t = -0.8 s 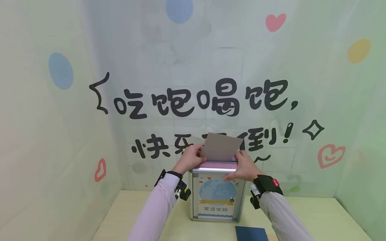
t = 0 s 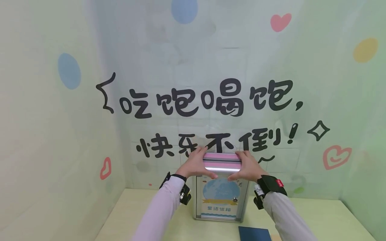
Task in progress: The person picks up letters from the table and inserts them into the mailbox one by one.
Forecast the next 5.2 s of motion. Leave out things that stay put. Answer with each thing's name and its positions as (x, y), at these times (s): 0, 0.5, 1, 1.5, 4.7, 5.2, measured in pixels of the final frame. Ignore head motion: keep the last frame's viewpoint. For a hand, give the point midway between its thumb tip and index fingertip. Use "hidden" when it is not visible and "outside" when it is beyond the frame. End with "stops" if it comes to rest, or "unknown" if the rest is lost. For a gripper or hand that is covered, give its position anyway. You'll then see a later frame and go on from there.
right hand: (227, 163) (227, 163) (237, 161) (256, 172) (250, 233) unknown

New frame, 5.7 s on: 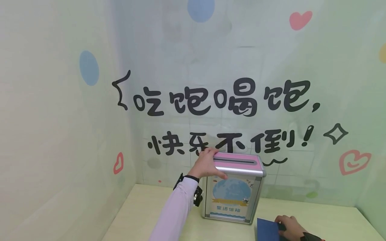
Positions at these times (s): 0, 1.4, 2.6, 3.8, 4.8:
dark blue envelope: hidden (292, 215) (311, 179) (322, 138) (313, 125)

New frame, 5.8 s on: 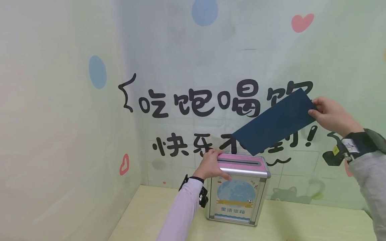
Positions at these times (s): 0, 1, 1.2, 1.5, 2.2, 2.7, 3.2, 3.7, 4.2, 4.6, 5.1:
dark blue envelope: (276, 123) (260, 127) (260, 128) (261, 131) (253, 136) (246, 140) (241, 144) (241, 148) (239, 153) (235, 157) hidden
right hand: (301, 111) (281, 112) (281, 112) (281, 114) (267, 115) (250, 115) (240, 124) (240, 134) (238, 146) (237, 154) (236, 154)

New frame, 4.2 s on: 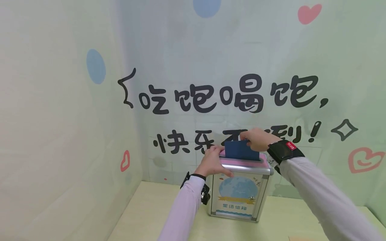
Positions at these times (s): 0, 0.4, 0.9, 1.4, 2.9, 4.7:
right hand: (240, 143) (240, 151) (238, 151) (253, 154) (287, 194) (283, 233)

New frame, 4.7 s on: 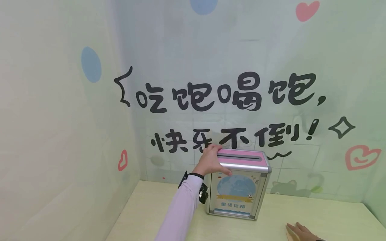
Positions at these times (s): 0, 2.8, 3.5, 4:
tan kraft envelope: (294, 235) (317, 228) (317, 211) (317, 192)
right hand: (281, 230) (309, 202) (316, 177) (326, 170)

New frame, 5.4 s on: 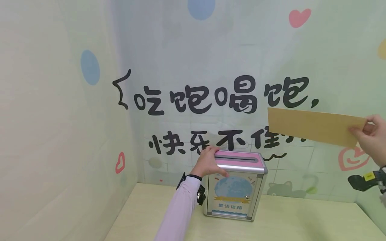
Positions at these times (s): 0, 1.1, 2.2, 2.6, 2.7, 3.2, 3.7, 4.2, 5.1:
tan kraft envelope: (315, 127) (292, 97) (260, 121) (258, 126) (257, 126) (255, 132) (247, 136) (243, 141) hidden
right hand: (344, 125) (325, 92) (276, 101) (271, 104) (270, 105) (261, 107) (244, 114) (234, 125) unknown

